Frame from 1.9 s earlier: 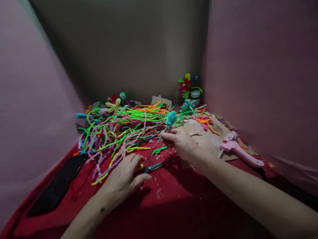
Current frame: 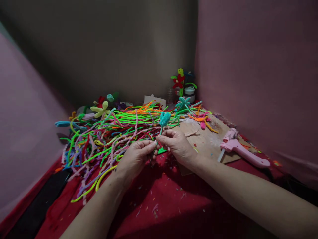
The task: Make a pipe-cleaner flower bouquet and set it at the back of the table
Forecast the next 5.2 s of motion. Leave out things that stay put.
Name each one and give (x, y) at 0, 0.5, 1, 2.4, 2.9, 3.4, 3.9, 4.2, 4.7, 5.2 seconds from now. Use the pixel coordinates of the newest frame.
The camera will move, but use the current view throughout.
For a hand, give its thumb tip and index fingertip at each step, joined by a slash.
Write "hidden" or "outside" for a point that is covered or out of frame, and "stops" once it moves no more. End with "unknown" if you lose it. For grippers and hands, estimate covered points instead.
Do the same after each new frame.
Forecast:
teal pipe-cleaner tulip on a wire stem: (163, 122) (164, 120) (174, 115) (164, 120) (162, 122) (164, 121) stops
green pipe-cleaner leaf: (162, 151) (162, 151) (162, 151) (148, 122) (155, 121) stops
left hand: (158, 144)/(157, 150) (157, 143)/(157, 153) (156, 144)/(156, 144) (154, 140)/(153, 141) (157, 140)/(156, 142) (157, 141)/(157, 143) (161, 147)/(160, 140) (161, 144)/(160, 143) stops
right hand: (156, 136)/(161, 142) (156, 137)/(158, 144) (159, 131)/(163, 136) (153, 141)/(151, 141) (154, 139)/(152, 145) (156, 136)/(151, 139) (158, 135)/(158, 140) (158, 136)/(158, 142) (157, 138)/(162, 146) (156, 138)/(162, 143)

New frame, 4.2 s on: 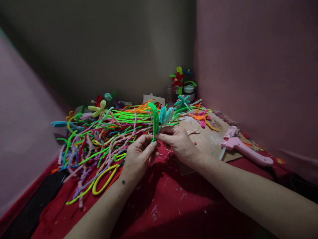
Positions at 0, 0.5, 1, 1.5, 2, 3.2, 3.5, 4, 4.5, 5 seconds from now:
green pipe-cleaner leaf: (156, 118) (153, 119) (155, 119) (156, 121) (155, 120) (163, 126) (158, 140) (165, 130) (168, 133) (166, 138)
left hand: (160, 142)/(159, 142) (159, 142)/(159, 143) (157, 143)/(160, 143) (158, 142)/(159, 147) (157, 140)/(159, 143) (158, 142)/(159, 144) (159, 143)/(158, 148) (156, 144)/(159, 146) (157, 144)/(160, 145) (157, 143)/(157, 149)

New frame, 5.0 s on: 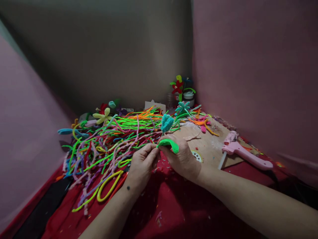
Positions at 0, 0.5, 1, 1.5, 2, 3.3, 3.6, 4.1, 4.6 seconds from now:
teal pipe-cleaner tulip on a wire stem: (166, 125) (150, 119) (149, 121) (143, 120) (136, 119) (160, 122) (161, 119) (163, 121) (163, 122)
green pipe-cleaner leaf: (169, 143) (147, 126) (145, 126) (138, 125) (132, 124) (165, 128) (163, 127) (159, 130) (158, 126)
small roll of clear tape: (196, 157) (190, 161) (177, 155) (163, 154) (159, 145) hidden hidden hidden hidden
left hand: (161, 149)/(161, 155) (152, 142)/(153, 146) (156, 145)/(159, 146) (150, 144)/(152, 146) (146, 141)/(145, 142) (158, 146)/(159, 153) (158, 147)/(161, 153) (157, 147)/(159, 151) (159, 147)/(160, 153)
right hand: (161, 145)/(160, 149) (191, 166)/(182, 149) (180, 158)/(172, 135) (170, 159)/(156, 135) (163, 149)/(159, 152) (157, 143)/(159, 148) (155, 144)/(155, 147) (155, 148)/(151, 147) (158, 146)/(154, 141)

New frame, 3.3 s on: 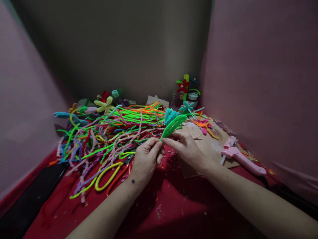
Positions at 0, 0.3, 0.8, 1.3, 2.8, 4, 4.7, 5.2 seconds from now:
teal pipe-cleaner tulip on a wire stem: (169, 118) (171, 116) (172, 118) (173, 119) (179, 122) (167, 117) (172, 117) (173, 116)
green pipe-cleaner leaf: (173, 125) (172, 124) (167, 126) (167, 122) (171, 124) (178, 116) (174, 126) (167, 120)
left hand: (164, 142)/(165, 149) (165, 143)/(167, 149) (163, 143)/(165, 147) (167, 143)/(167, 149) (165, 147)/(163, 148) (161, 143)/(162, 140) (164, 144)/(164, 149) (164, 143)/(165, 147)
right hand: (163, 139)/(165, 144) (163, 140)/(161, 142) (163, 144)/(159, 142) (166, 142)/(163, 137) (167, 147)/(164, 139) (160, 138)/(161, 138) (163, 145)/(160, 139) (162, 144)/(161, 141)

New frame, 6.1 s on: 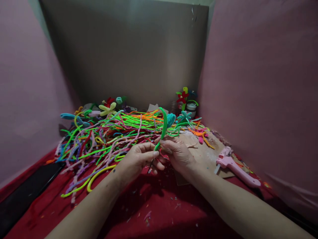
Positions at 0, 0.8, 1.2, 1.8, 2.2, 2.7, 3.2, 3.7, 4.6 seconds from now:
teal pipe-cleaner tulip on a wire stem: (169, 123) (168, 123) (168, 123) (171, 129) (171, 129) (170, 126) (166, 120) (168, 125) (164, 121)
green pipe-cleaner leaf: (164, 124) (164, 125) (163, 125) (165, 128) (165, 128) (162, 125) (160, 131) (163, 134) (171, 122)
left hand: (160, 154)/(163, 154) (158, 149)/(161, 155) (161, 151)/(159, 160) (156, 152)/(154, 157) (156, 151)/(152, 146) (159, 147)/(158, 157) (158, 148)/(159, 157) (156, 149)/(156, 156) (157, 145)/(156, 151)
right hand: (161, 141)/(161, 144) (162, 142)/(164, 147) (160, 142)/(163, 146) (158, 144)/(157, 144) (158, 145)/(157, 144) (158, 145)/(157, 146) (158, 144)/(153, 142) (158, 144)/(157, 142) (158, 145)/(158, 150)

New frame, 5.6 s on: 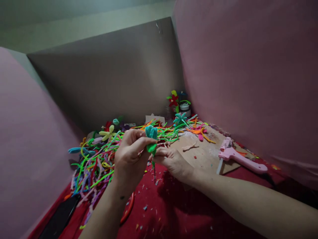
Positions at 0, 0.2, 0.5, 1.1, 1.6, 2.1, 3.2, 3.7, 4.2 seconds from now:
teal pipe-cleaner tulip on a wire stem: (152, 135) (153, 133) (153, 134) (149, 137) (150, 137) (164, 128) (163, 130) (161, 129) (160, 128)
green pipe-cleaner leaf: (152, 147) (145, 148) (141, 146) (144, 146) (138, 161) (155, 134) stops
left hand: (151, 146)/(157, 140) (146, 153)/(149, 146) (144, 149)/(144, 145) (151, 154)/(148, 148) (153, 157)/(151, 155) (158, 152)/(155, 145) (161, 152)/(159, 157) (159, 152)/(157, 156) (158, 152)/(157, 153)
right hand: (152, 158)/(147, 159) (153, 156)/(150, 156) (154, 156)/(149, 156) (152, 158)/(147, 159) (152, 159)/(147, 160) (159, 145)/(156, 147) (157, 151)/(157, 152) (157, 149)/(157, 151) (157, 152)/(157, 150)

